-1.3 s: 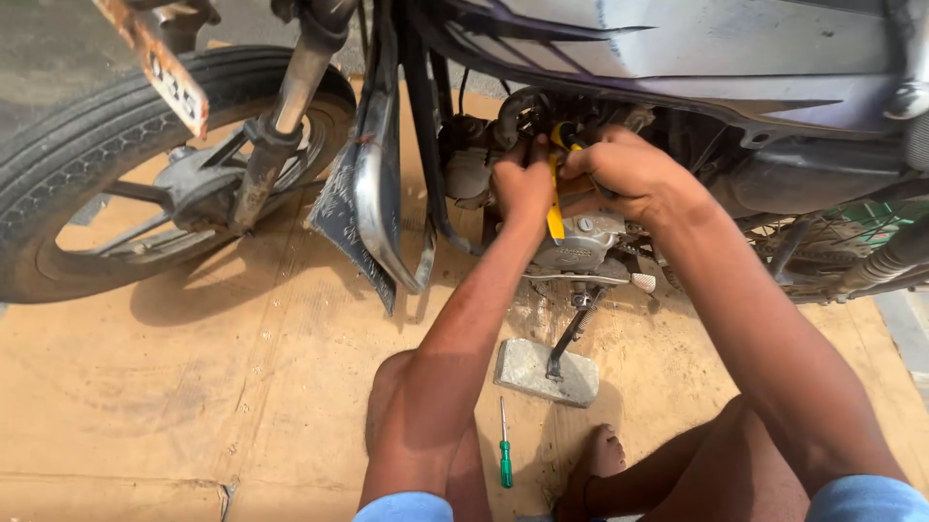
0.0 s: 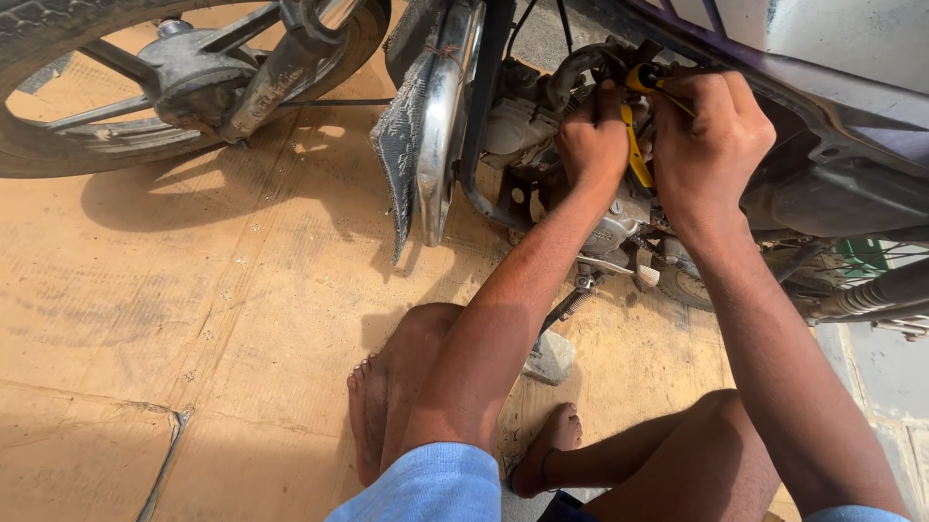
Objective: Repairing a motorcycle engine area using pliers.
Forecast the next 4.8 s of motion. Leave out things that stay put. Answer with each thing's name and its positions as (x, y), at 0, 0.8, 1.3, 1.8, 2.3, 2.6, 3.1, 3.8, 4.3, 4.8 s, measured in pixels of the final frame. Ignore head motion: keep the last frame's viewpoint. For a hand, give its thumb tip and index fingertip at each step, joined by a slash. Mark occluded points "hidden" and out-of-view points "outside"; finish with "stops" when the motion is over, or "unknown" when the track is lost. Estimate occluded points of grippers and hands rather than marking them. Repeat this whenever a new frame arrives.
yellow and black pliers: (639, 119) (652, 118) (648, 123) (605, 159) (630, 141) (640, 118) (627, 135) (595, 154) (596, 149) (580, 160)
left hand: (614, 83)/(631, 95) (619, 85)/(648, 106) (619, 92)/(644, 110) (617, 84)/(596, 106) (604, 96)/(602, 115) (617, 85)/(635, 111) (610, 90)/(627, 117) (618, 93)/(609, 104) (611, 76)/(590, 86) (606, 81)/(583, 96)
right hand: (668, 100)/(679, 102) (651, 200)/(700, 77) (643, 197)/(684, 101) (581, 212)/(620, 167) (629, 207)/(664, 116) (641, 214)/(690, 74) (618, 217)/(662, 114) (590, 215)/(620, 155) (586, 196)/(615, 156) (570, 203)/(572, 188)

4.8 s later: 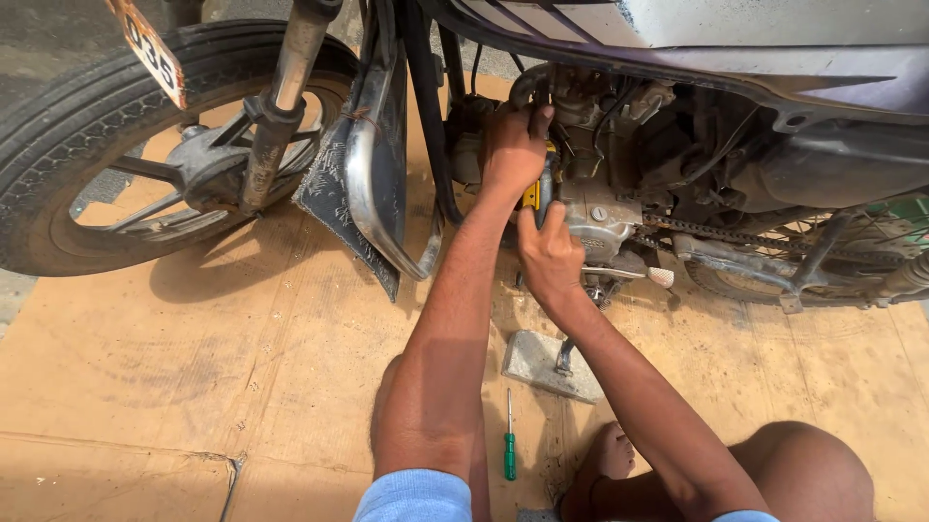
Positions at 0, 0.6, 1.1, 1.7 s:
yellow and black pliers: (540, 183) (546, 183) (557, 200) (553, 146)
left hand: (550, 104)/(536, 121) (548, 115)/(528, 121) (567, 157)/(540, 144) (577, 143)/(557, 110)
right hand: (540, 225)/(536, 211) (535, 229)/(535, 220) (555, 224)/(570, 183) (551, 194)/(541, 171)

